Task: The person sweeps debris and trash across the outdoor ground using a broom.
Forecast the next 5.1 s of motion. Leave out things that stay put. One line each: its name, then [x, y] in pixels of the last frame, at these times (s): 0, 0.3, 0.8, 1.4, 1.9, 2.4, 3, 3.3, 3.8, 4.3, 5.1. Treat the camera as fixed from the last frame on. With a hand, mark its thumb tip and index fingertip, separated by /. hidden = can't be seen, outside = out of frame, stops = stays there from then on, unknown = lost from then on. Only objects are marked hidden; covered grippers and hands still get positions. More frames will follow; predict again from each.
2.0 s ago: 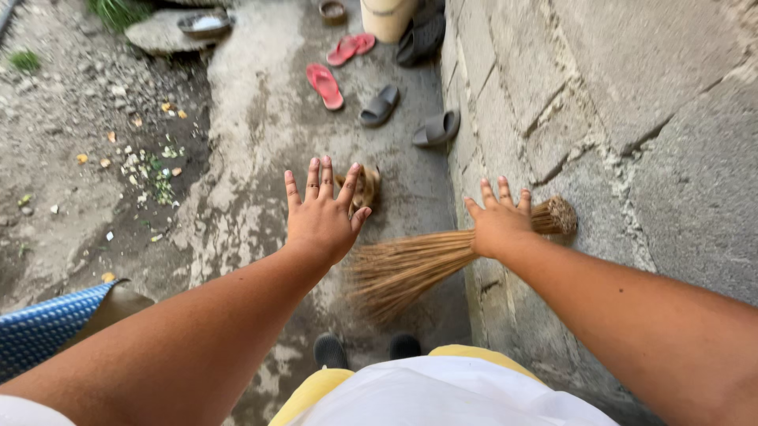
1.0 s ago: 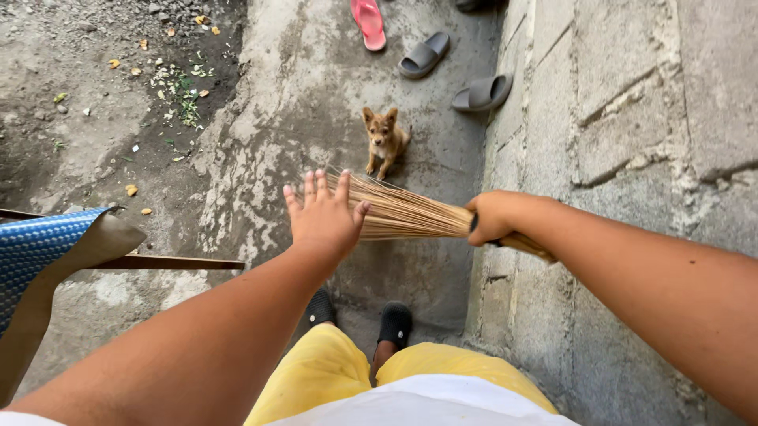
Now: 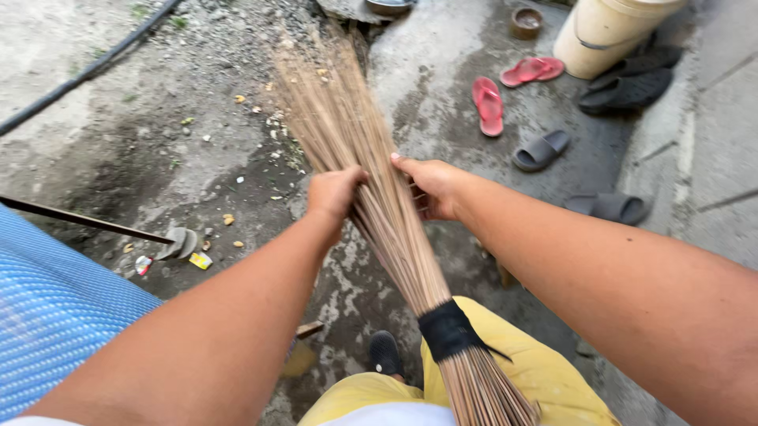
stick broom with black band: [397, 243] [397, 187] [413, 75] [297, 25] [268, 48] [245, 110] [264, 31] [252, 105] [242, 12] [210, 174] [183, 205]
left hand: [363, 174]/[364, 184] [344, 115]/[344, 133] [349, 7]/[349, 30] outside/[286, 5] [265, 59]/[269, 72] [237, 109]/[261, 121] [251, 77]/[271, 89] [238, 82]/[260, 89] [247, 61]/[270, 75] [180, 147]/[205, 146] [161, 181]/[179, 185]
right hand: [394, 156]/[389, 187] [394, 110]/[396, 130] [430, 5]/[433, 34] [360, 30]/[366, 45] [269, 54]/[286, 65] [235, 82]/[247, 92] [262, 25]/[275, 37] [247, 83]/[258, 92] [238, 0]/[254, 14] [204, 161]/[213, 160] [184, 193]/[189, 202]

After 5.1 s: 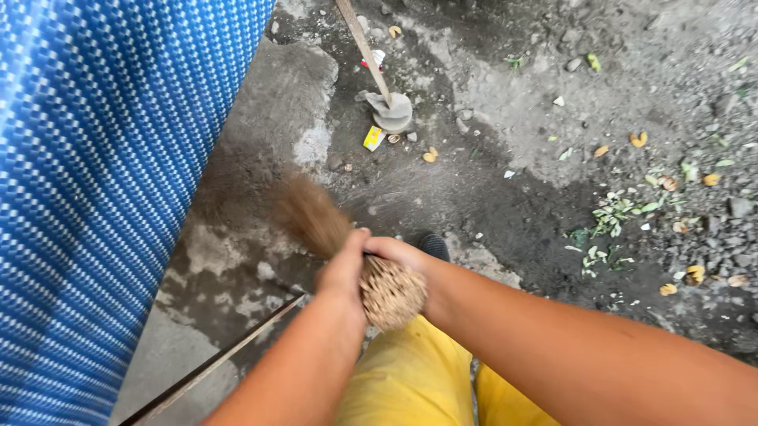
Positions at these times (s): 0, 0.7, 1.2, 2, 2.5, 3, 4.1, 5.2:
stick broom with black band: [343, 246] [401, 196] [517, 163] [622, 132] [630, 79] [566, 99] outside outside
yellow wrapper: [374, 138] [374, 138] [450, 128] [641, 15] stops
left hand: [361, 230]/[367, 245] [419, 170]/[424, 186] [546, 138]/[546, 163] [579, 116]/[597, 151] [537, 108]/[522, 53] [556, 93]/[545, 33] outside outside
right hand: [360, 245]/[343, 262] [408, 187]/[390, 202] [523, 144]/[501, 148] [601, 136]/[581, 158] [679, 52]/[678, 64] [600, 80]/[564, 102] outside outside

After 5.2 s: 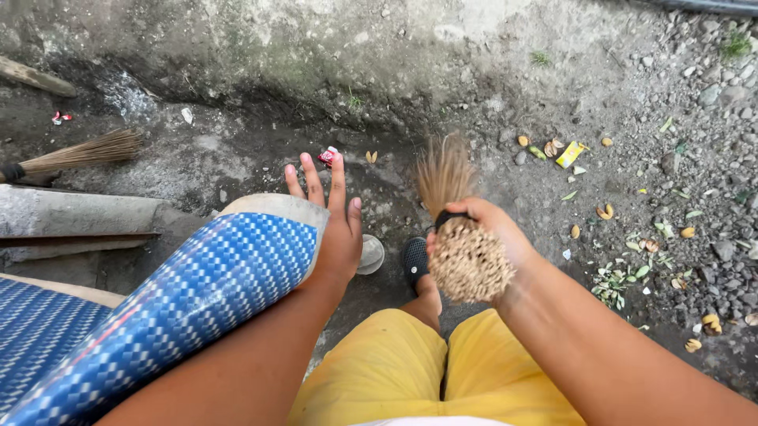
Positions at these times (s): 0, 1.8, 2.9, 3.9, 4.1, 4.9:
stick broom with black band: [454, 213] [536, 212] [644, 394] [742, 389] outside [738, 410]
left hand: [356, 200]/[337, 153] [412, 211]/[401, 163] [614, 393]/[627, 340] [730, 322]/outside [742, 309]/outside outside
right hand: [453, 201]/[442, 222] [577, 204]/[547, 210] [686, 397]/[640, 399] [751, 373]/[732, 376] outside outside/[745, 369]

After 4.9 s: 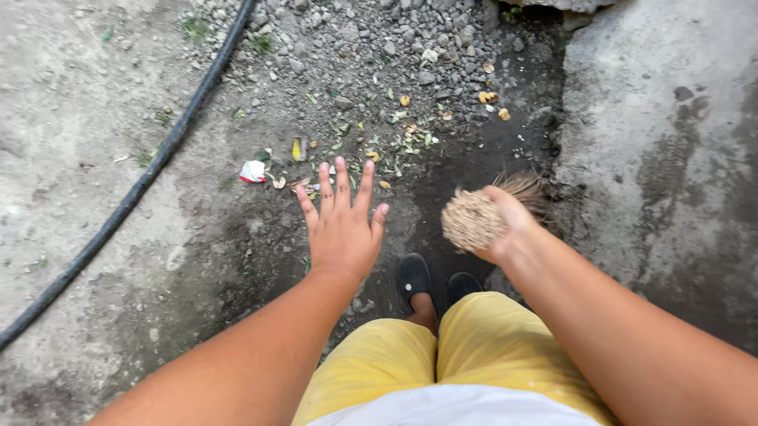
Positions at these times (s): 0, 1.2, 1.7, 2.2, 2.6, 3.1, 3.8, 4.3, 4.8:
stick broom with black band: [491, 211] [572, 109] [618, 60] [632, 26] [597, 6] outside outside outside outside
left hand: [384, 206]/[369, 162] [472, 116]/[455, 72] [526, 70]/[512, 23] [537, 42]/outside [530, 45]/outside [490, 16]/outside outside outside outside
right hand: [480, 190]/[460, 194] [569, 108]/[567, 127] [636, 53]/[622, 79] [664, 15]/[642, 42] outside/[606, 27] outside/[522, 8] outside outside outside

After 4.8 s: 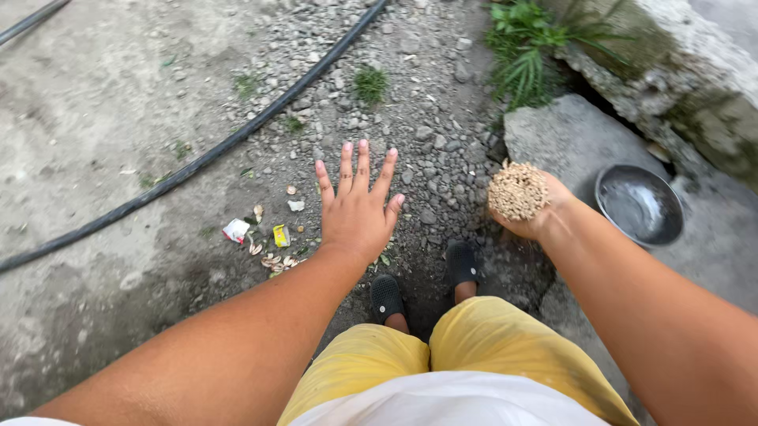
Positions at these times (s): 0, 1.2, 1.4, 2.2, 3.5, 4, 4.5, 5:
stick broom with black band: [516, 195] [463, 168] [429, 153] [449, 197] [344, 305] [323, 404] [311, 256] [246, 335]
left hand: [400, 196]/[393, 151] [424, 206]/[389, 178] [409, 229]/[371, 206] [369, 277]/[329, 260] [300, 400]/[257, 382] [267, 415]/[223, 401] [263, 420]/[212, 410] [219, 397]/[168, 390]
right hand: [515, 169]/[509, 168] [448, 129]/[442, 132] [444, 140]/[444, 159] [459, 194]/[472, 201] [334, 280]/[348, 296] [316, 406]/[340, 415] [310, 246]/[322, 256] [238, 316]/[253, 335]

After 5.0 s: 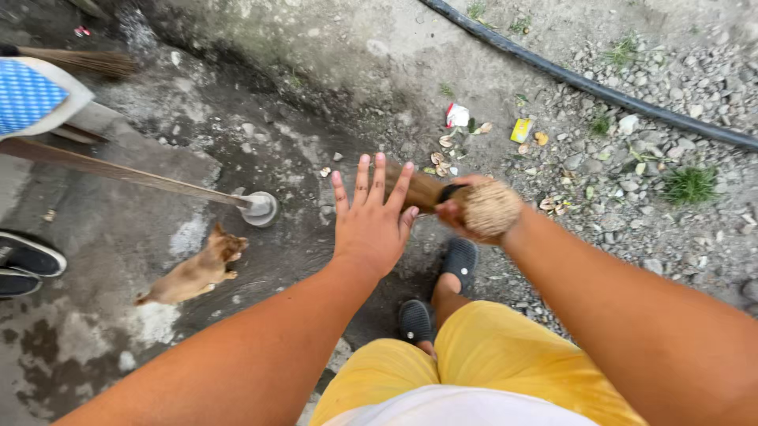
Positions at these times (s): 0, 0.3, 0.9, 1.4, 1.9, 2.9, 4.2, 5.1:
stick broom with black band: [441, 195] [586, 171] [574, 121] [307, 153] [358, 148] [448, 213] [394, 108] outside
yellow wrapper: [521, 130] [560, 109] [572, 119] [579, 124] [579, 124] [579, 124] [579, 124] hidden
white and red wrapper: [457, 116] [457, 116] [519, 111] [591, 109] [591, 109] [591, 109] [591, 109] hidden
left hand: [414, 209]/[409, 162] [461, 165]/[454, 118] [423, 128]/[412, 82] [281, 113]/[269, 69] [246, 139]/[232, 99] [412, 192]/[412, 145] [281, 79]/[275, 37] outside
right hand: [458, 181]/[442, 201] [603, 162]/[590, 180] [613, 105]/[587, 128] [313, 146]/[307, 167] [366, 133]/[363, 148] [462, 210]/[446, 229] [400, 94]/[402, 113] outside

